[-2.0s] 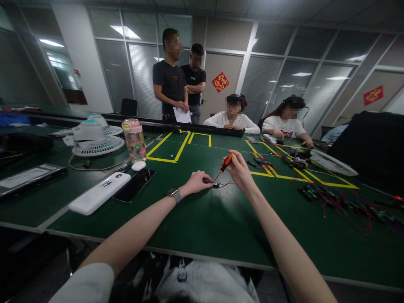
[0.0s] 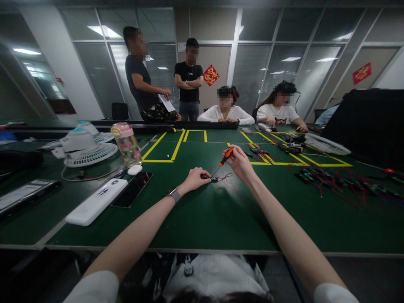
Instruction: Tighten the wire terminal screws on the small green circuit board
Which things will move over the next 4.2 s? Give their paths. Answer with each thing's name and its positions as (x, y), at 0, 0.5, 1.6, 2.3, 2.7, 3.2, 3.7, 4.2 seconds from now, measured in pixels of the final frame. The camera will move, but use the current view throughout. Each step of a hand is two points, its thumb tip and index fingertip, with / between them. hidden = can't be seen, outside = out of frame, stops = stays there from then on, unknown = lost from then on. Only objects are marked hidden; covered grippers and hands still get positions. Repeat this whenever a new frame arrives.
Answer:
right hand: (232, 148)/(230, 148) (230, 150)/(227, 148) (223, 154)/(227, 148) (222, 155)/(226, 149) (217, 157)/(219, 147) (214, 155)/(217, 146) (214, 153)/(215, 145) (222, 149)/(220, 147)

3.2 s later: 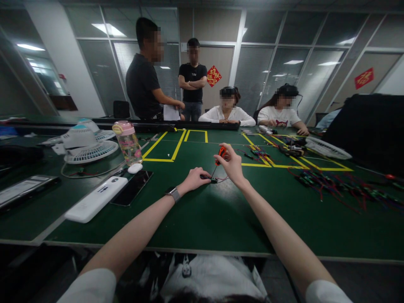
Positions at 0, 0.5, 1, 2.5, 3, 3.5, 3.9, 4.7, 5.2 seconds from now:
right hand: (215, 156)/(218, 146) (215, 154)/(216, 146) (223, 150)/(221, 148) (227, 149)/(226, 148) stops

